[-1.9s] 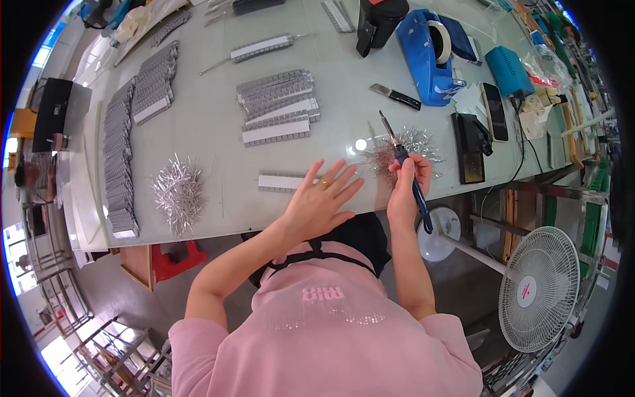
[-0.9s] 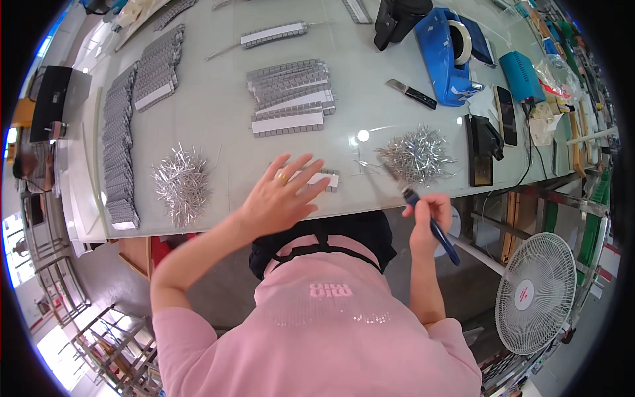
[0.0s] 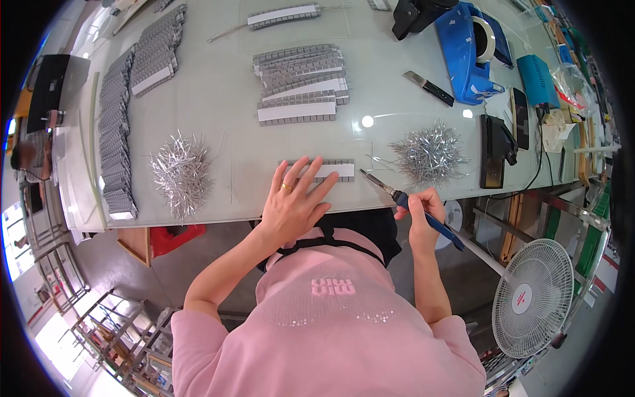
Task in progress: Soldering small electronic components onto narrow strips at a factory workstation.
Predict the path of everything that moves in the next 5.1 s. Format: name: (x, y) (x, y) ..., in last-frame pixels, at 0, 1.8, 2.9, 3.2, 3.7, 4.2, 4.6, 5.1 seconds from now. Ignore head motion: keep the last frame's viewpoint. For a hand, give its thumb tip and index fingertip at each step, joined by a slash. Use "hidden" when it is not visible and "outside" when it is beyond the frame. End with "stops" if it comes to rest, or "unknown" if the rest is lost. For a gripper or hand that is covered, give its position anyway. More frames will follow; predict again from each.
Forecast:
blue-handled soldering iron: (412, 206) (346, 211) (331, 214) (377, 187) (420, 195) (426, 192) (449, 186) (448, 180)
gray strip with white center: (319, 171) (319, 171) (319, 171) (319, 171) (324, 171) (337, 201) (315, 112) (288, 15)
left hand: (326, 204)/(336, 177) (275, 206)/(276, 172) (277, 211)/(277, 175) (285, 215)/(275, 179) (341, 215)/(334, 169) (329, 213)/(344, 197) (316, 150)/(328, 136) (282, 24)/(288, 10)
right hand: (411, 196)/(412, 202) (342, 206)/(348, 201) (325, 208)/(327, 206) (375, 186)/(381, 182) (422, 191)/(425, 189) (433, 187)/(431, 187) (455, 181)/(453, 182) (454, 176)/(451, 176)

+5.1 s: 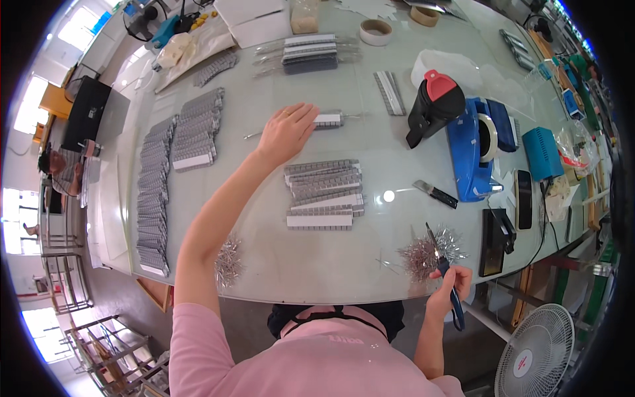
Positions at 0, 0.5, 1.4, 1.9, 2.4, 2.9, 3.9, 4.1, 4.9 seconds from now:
blue-handled soldering iron: (447, 274) (438, 285) (439, 297) (436, 294) (433, 296) (404, 303) (414, 301) (410, 303) (403, 306)
gray strip with white center: (319, 220) (323, 220) (325, 262) (325, 262) (325, 262) (328, 261) (335, 267) stops
left hand: (311, 127)/(317, 113) (322, 259)/(329, 231) (388, 302)/(389, 272) (395, 290)/(390, 256) (368, 305)/(363, 271) (337, 291)/(343, 266) (339, 293)/(350, 273) (338, 294)/(350, 273) unknown
right hand: (453, 270)/(451, 270) (442, 282)/(443, 282) (443, 293)/(443, 292) (439, 291)/(440, 289) (433, 293)/(436, 292) (400, 297)/(404, 297) (415, 294)/(417, 297) (407, 298)/(412, 299) (397, 301)/(403, 304)

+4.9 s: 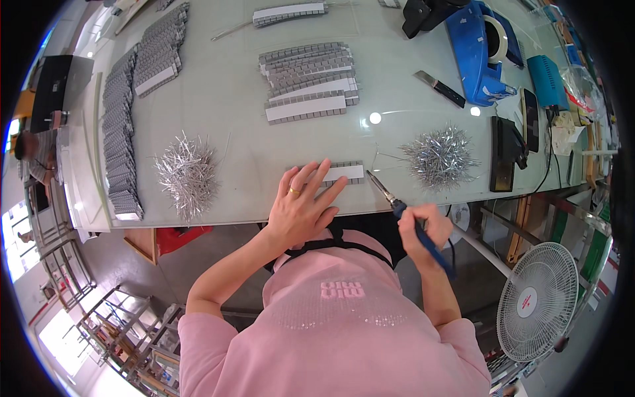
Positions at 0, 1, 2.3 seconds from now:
blue-handled soldering iron: (410, 218) (423, 216) (411, 216)
right hand: (403, 213)/(410, 216) (424, 212)/(427, 212) (403, 211)/(410, 209)

